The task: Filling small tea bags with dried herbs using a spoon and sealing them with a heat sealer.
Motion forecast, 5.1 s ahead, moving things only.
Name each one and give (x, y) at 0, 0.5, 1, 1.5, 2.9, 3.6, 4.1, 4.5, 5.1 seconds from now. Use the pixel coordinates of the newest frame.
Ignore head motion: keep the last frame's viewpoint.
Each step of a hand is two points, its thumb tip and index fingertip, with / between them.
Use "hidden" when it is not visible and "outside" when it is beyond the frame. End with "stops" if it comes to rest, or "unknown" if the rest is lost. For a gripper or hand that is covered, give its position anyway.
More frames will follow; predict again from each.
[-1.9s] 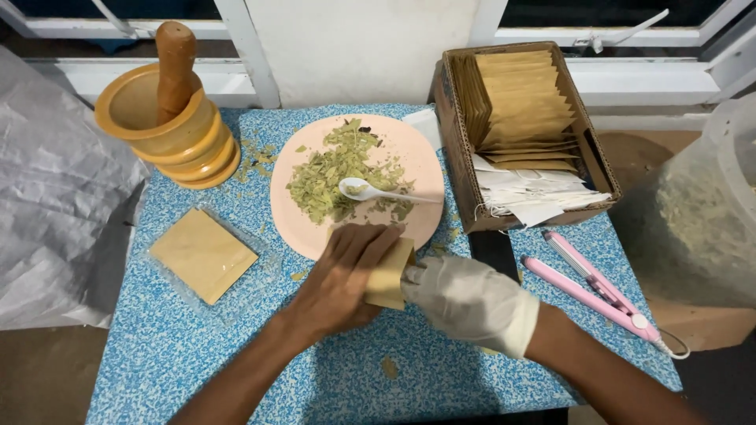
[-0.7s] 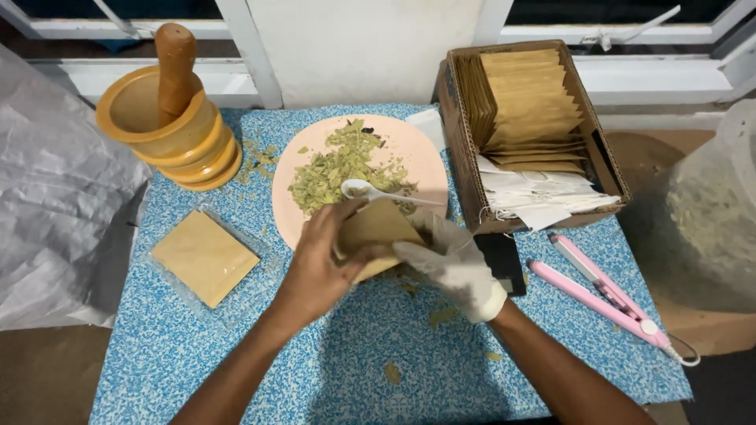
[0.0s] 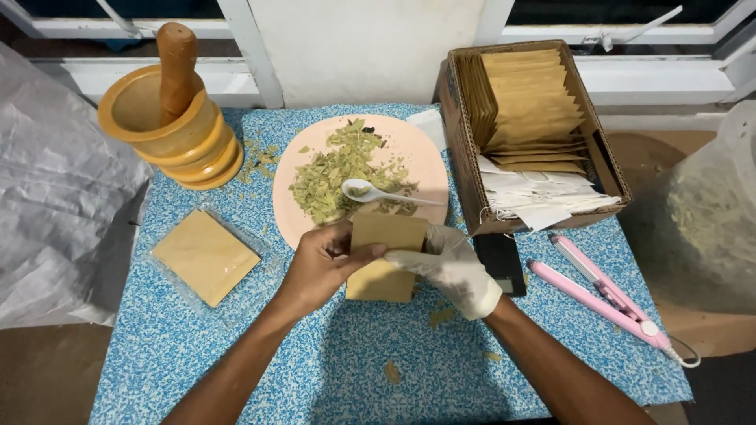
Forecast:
left hand: (385, 245)/(382, 241) (374, 238)/(364, 265) (377, 236)/(369, 256) (374, 235)/(373, 248) (373, 238)/(376, 231) (369, 237)/(370, 232) stops
right hand: (381, 257)/(384, 234) (393, 266)/(385, 248) (383, 239)/(386, 231) (390, 245)/(394, 233) (389, 232)/(398, 224) (388, 240)/(394, 229) (413, 253)/(412, 243) (549, 285)/(594, 236) (574, 303)/(581, 262)

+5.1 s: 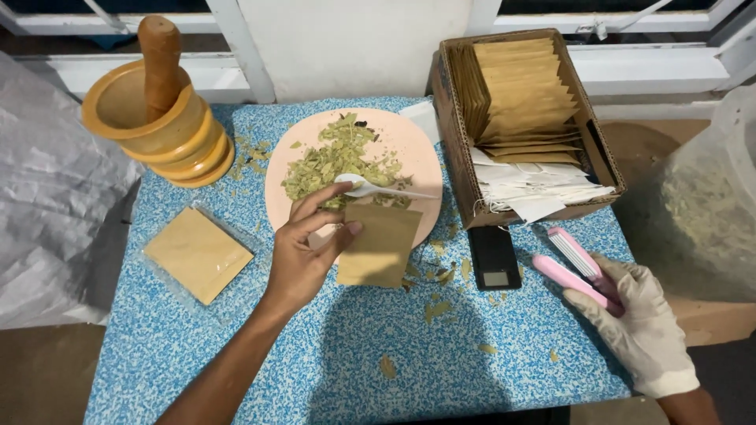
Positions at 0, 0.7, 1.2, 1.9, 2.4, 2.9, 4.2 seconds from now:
brown kraft paper pouch: (378, 246) (377, 246) (375, 248) (377, 267) (381, 265) (379, 264) (388, 256)
pink heat sealer: (585, 279) (518, 260) (412, 214) (394, 226) (400, 228) (400, 228) (420, 223)
left hand: (358, 228)/(360, 222) (357, 226)/(361, 219) (363, 229)/(363, 223) (369, 238)/(371, 236) (371, 242)/(375, 236) (372, 242)/(376, 235) (382, 231)/(384, 223)
right hand: (570, 294)/(577, 253) (526, 283)/(501, 234) (410, 246)/(396, 184) (394, 260)/(410, 208) (395, 256)/(410, 216) (398, 254)/(412, 217) (407, 252)/(423, 231)

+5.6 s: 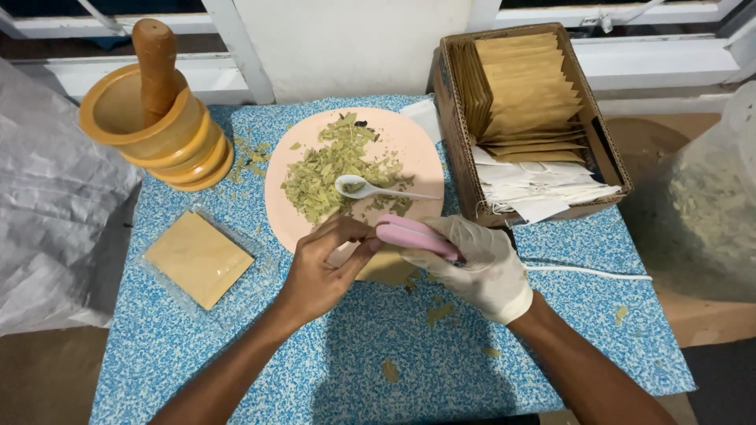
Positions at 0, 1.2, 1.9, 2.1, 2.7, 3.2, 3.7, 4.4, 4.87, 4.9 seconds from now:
left hand: (374, 242)/(377, 236) (375, 242)/(375, 237) (375, 242)/(373, 240) (375, 243)/(373, 242) (376, 242)/(373, 242) (371, 241)/(368, 243) (375, 246)/(369, 244) (376, 246)/(364, 248) stops
right hand: (403, 261)/(416, 236) (380, 255)/(394, 228) (393, 258)/(406, 232) (396, 257)/(408, 233) (405, 256)/(418, 234) (408, 254)/(421, 231) (407, 249)/(419, 222) (409, 246)/(423, 219) stops

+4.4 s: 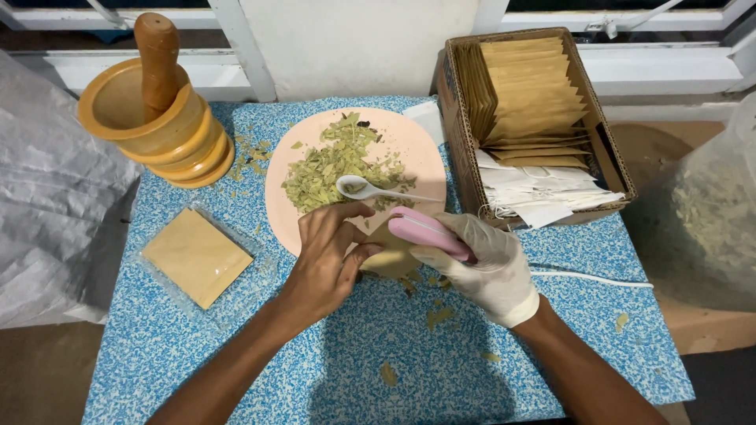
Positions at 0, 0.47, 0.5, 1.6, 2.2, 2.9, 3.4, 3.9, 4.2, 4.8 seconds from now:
right hand: (411, 248)/(426, 221) (413, 251)/(429, 224) (413, 251)/(429, 225) (405, 250)/(421, 223) (409, 251)/(424, 223) (397, 256)/(411, 228) (409, 260)/(422, 235) (412, 259)/(425, 236) (411, 254)/(423, 230) (408, 250)/(421, 225)

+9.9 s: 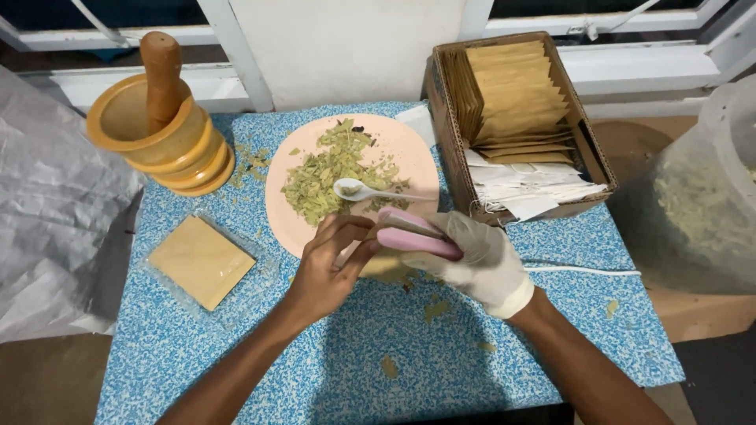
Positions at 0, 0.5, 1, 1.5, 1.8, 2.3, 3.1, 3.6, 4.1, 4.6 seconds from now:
brown kraft paper pouch: (389, 259) (388, 245) (390, 245) (397, 247) (440, 225) (490, 141) (567, 91) (569, 112) (572, 118) (518, 142)
pink heat sealer: (419, 235) (500, 270) (557, 274) (584, 283) stops
left hand: (377, 242)/(375, 245) (368, 239)/(367, 233) (369, 239)/(373, 229) (377, 240)/(382, 229) (425, 218)/(420, 220) (467, 131)/(453, 148) (517, 142)/(480, 126) (532, 153)/(489, 124) (516, 139)/(482, 112) (506, 133)/(468, 101)
right hand: (398, 256)/(406, 227) (481, 310)/(467, 232) (532, 295)/(538, 250) (535, 278)/(554, 225) (477, 246)/(473, 158) (509, 154)/(503, 94) (587, 99)/(587, 86) (589, 124)/(595, 109) (594, 131)/(596, 111) (545, 142)/(543, 136)

